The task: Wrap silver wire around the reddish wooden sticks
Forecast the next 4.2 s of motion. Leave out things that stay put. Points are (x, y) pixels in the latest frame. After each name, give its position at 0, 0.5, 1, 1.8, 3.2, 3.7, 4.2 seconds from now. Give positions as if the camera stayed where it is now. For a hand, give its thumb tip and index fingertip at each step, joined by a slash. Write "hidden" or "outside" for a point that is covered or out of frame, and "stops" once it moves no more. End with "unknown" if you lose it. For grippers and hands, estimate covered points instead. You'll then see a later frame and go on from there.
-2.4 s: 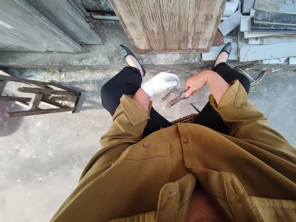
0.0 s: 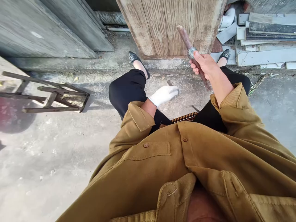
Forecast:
reddish wooden stick wound with wire: (192, 54) (189, 91) (195, 73) (190, 91) (185, 95) (190, 80) (187, 89)
short curved wooden stick: (170, 84) (171, 95) (185, 97) (179, 102) (176, 108) (177, 105) (177, 103)
thin silver wire coil: (177, 91) (171, 88) (178, 94) (174, 90) (178, 90) (181, 95) (175, 91)
left hand: (177, 91)/(178, 94) (170, 88)/(173, 89) (179, 94)/(179, 97) (179, 90)/(177, 91) (181, 93)/(178, 94) (182, 96)/(181, 98) (178, 90)/(177, 92)
right hand: (185, 51)/(191, 65) (185, 94)/(195, 94) (184, 71)/(192, 81) (186, 97)/(191, 99) (183, 101)/(188, 99) (182, 79)/(192, 83) (181, 87)/(181, 88)

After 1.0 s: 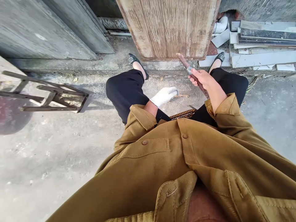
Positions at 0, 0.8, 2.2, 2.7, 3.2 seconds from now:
reddish wooden stick wound with wire: (191, 72) (186, 89) (182, 93) (186, 79) (184, 87)
short curved wooden stick: (182, 96) (176, 100) (174, 107) (174, 103) (175, 102)
thin silver wire coil: (176, 93) (171, 89) (175, 88) (178, 93) (173, 90)
left hand: (176, 93)/(176, 96) (176, 89)/(174, 90) (178, 91)/(175, 93) (179, 94)/(178, 96) (175, 89)/(174, 91)
right hand: (181, 70)/(188, 80) (182, 94)/(187, 96) (180, 99)/(185, 97) (180, 79)/(189, 82) (178, 84)/(178, 86)

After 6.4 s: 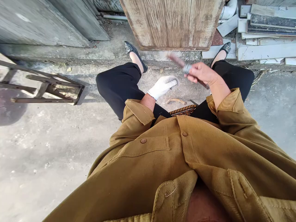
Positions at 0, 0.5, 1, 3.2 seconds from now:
reddish wooden stick wound with wire: (187, 69) (188, 77) (183, 72) (187, 69)
right hand: (181, 63)/(187, 73) (187, 81)/(192, 82) (176, 78)/(183, 82) (180, 70)/(186, 76)

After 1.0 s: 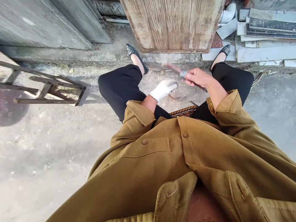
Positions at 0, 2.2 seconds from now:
right hand: (177, 80)/(183, 83) (180, 72)/(186, 78)

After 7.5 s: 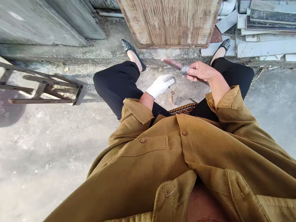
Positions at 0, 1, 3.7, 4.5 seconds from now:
reddish wooden stick wound with wire: (185, 69) (184, 88) (187, 58) (184, 77)
short curved wooden stick: (168, 95) (163, 91) (173, 98) hidden
thin silver wire coil: (172, 78) (168, 71) (174, 79) hidden
right hand: (177, 75)/(186, 77) (183, 95)/(190, 90) (181, 62)/(186, 68) (180, 82)/(188, 81)

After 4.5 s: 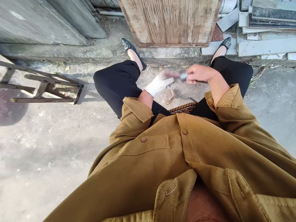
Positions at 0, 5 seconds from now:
reddish wooden stick wound with wire: (184, 76) (181, 66)
right hand: (180, 82)/(188, 80) (176, 67)/(184, 73)

